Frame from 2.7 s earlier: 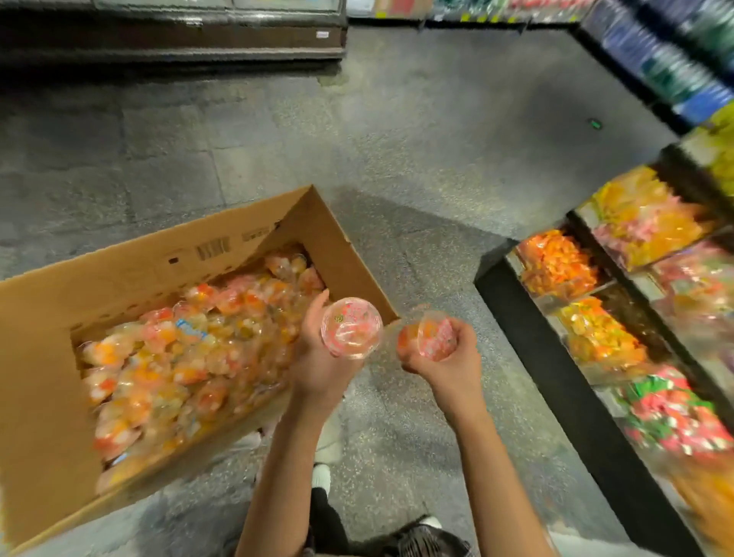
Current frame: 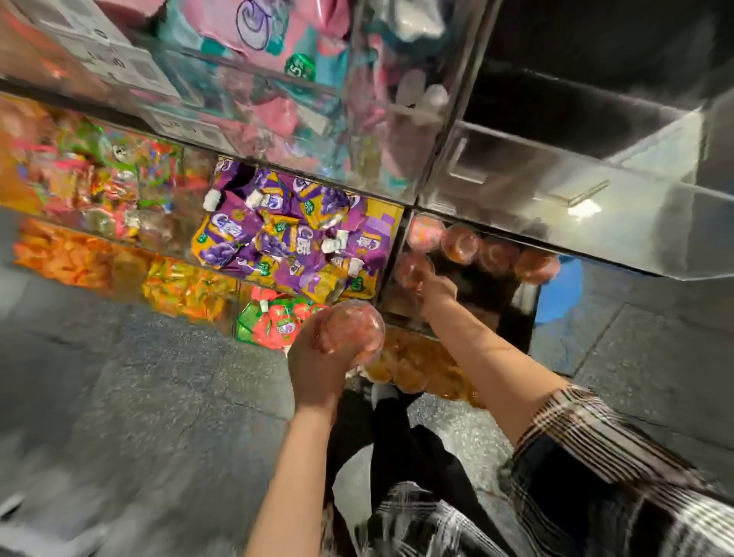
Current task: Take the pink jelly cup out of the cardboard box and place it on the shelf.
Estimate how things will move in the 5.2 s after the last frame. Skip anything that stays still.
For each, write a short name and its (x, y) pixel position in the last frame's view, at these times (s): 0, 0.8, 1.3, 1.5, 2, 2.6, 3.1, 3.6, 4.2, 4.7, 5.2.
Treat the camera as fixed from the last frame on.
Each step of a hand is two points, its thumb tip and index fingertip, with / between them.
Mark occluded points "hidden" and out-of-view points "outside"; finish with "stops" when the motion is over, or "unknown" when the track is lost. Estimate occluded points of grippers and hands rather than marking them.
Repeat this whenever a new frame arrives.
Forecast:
pink jelly cup: (351, 332) (376, 330) (454, 312) (466, 289) (457, 280) (458, 286) (458, 286) hidden hidden hidden hidden
left hand: (374, 332)/(345, 301) (392, 338)/(362, 311) (432, 288)/(443, 292) (409, 298)/(400, 284) (381, 302)/(377, 290) (332, 348)/(326, 333) outside outside outside outside outside
right hand: (414, 273)/(413, 278) (423, 267)/(438, 275) (460, 306)/(449, 303) (471, 292)/(470, 285) (457, 278)/(463, 285) (465, 294)/(465, 298) (109, 524)/(97, 545) outside outside outside outside

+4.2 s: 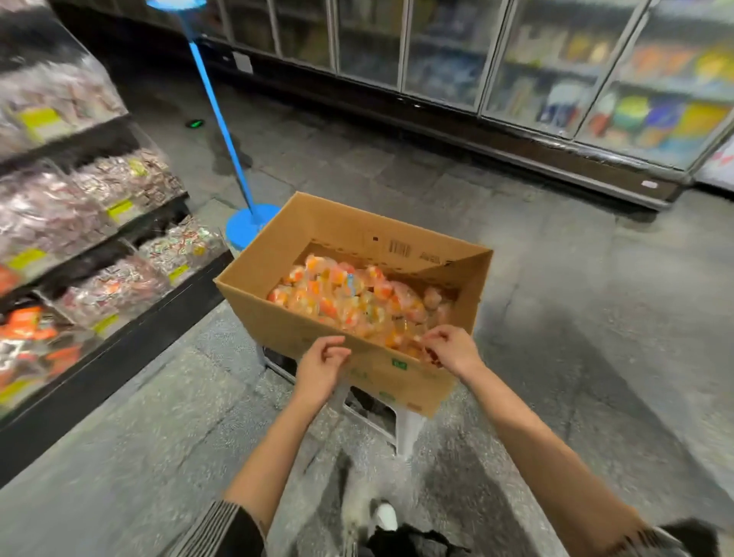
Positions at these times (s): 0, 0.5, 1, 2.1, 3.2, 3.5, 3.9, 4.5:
pink jelly cup: hidden hidden (383, 344) (348, 313) (344, 308) (346, 304) (441, 302) outside
pink jelly cup: hidden hidden hidden hidden (387, 319) (396, 278) (477, 328) hidden
left hand: (341, 353)/(346, 342) (328, 304)/(319, 302) (340, 311)/(337, 314) (349, 313)/(350, 288) (349, 314)/(338, 297) (352, 310)/(346, 296) (447, 321)/(446, 291) outside
right hand: (423, 343)/(419, 344) (406, 333)/(411, 335) (372, 347)/(378, 348) (355, 294)/(348, 316) (377, 326)/(393, 314) (379, 288)/(402, 270) (440, 325)/(486, 322) unknown

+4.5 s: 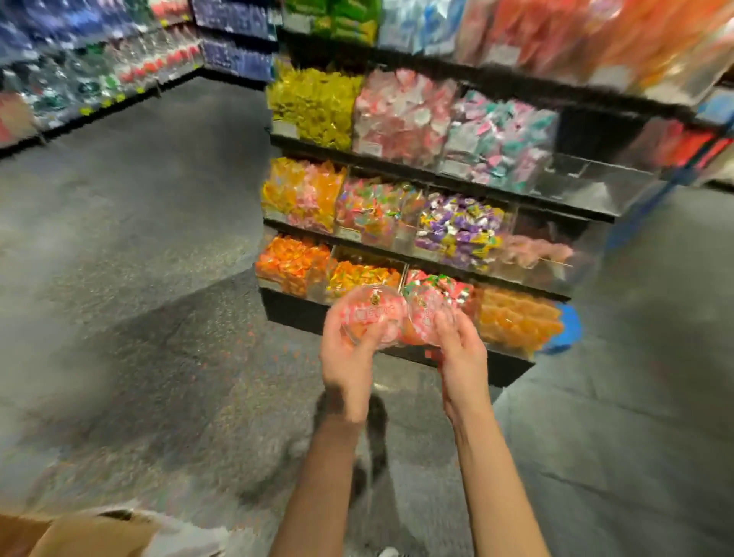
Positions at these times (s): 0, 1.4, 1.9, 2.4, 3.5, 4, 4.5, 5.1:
pink jelly cup: (373, 316) (564, 218) (561, 218) (558, 218) (581, 245) (574, 254) (594, 228) hidden
pink jelly cup: (431, 314) (588, 247) (562, 262) (542, 273) (551, 260) (551, 260) (551, 260) hidden
left hand: (385, 314)/(362, 285) (553, 230)/(537, 231) unknown
right hand: (436, 313)/(432, 300) (596, 243)/(592, 245) unknown

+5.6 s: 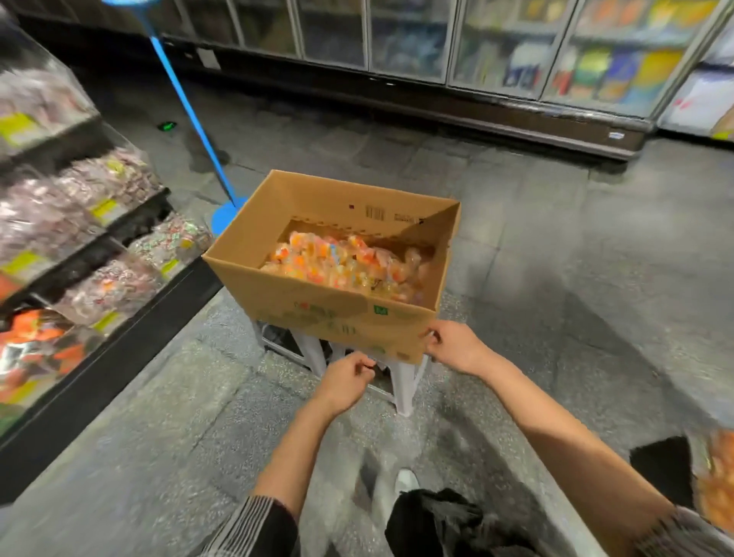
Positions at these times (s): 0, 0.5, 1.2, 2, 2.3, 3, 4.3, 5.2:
pink jelly cup: hidden hidden hidden (384, 296) (333, 275) (330, 270) (501, 265) outside
pink jelly cup: hidden hidden (353, 265) (353, 265) (353, 265) (376, 311) (540, 313) hidden
left hand: (369, 370)/(374, 366) (322, 273)/(319, 268) (331, 275)/(332, 278) (340, 271)/(335, 251) (338, 276)/(335, 255) (336, 274)/(328, 255) (495, 297)/(508, 255) unknown
right hand: (425, 345)/(419, 339) (405, 285)/(411, 273) (375, 321)/(388, 323) (381, 304)/(384, 293) (331, 280)/(337, 282) (372, 314)/(383, 320) (521, 301)/(555, 320) unknown

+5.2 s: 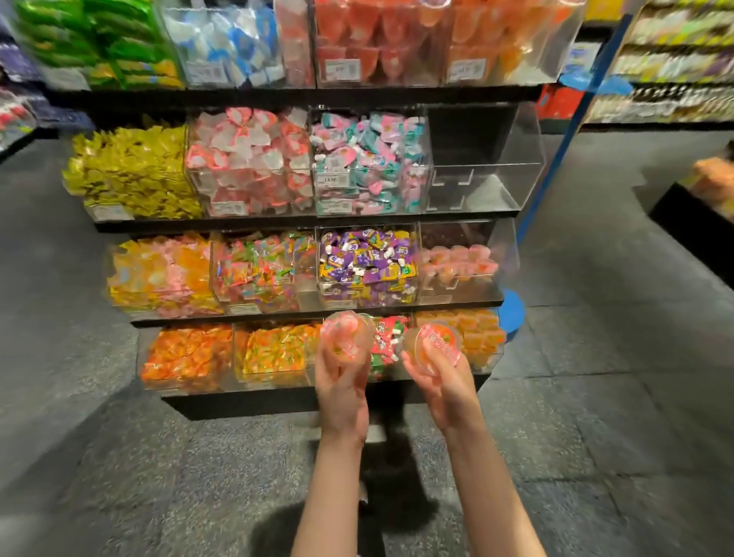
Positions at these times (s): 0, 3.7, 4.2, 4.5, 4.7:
pink jelly cup: (345, 336) hidden hidden hidden (429, 281)

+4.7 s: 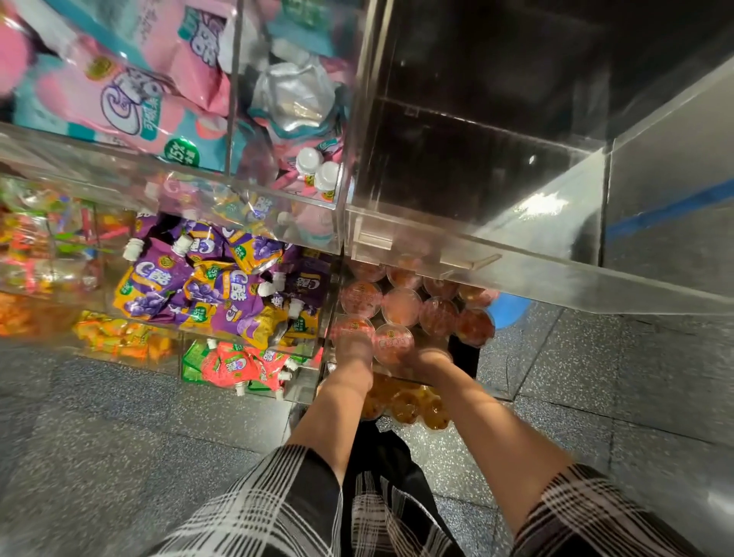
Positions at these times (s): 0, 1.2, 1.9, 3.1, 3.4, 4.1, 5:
left hand: (363, 342)/(370, 336) outside unknown

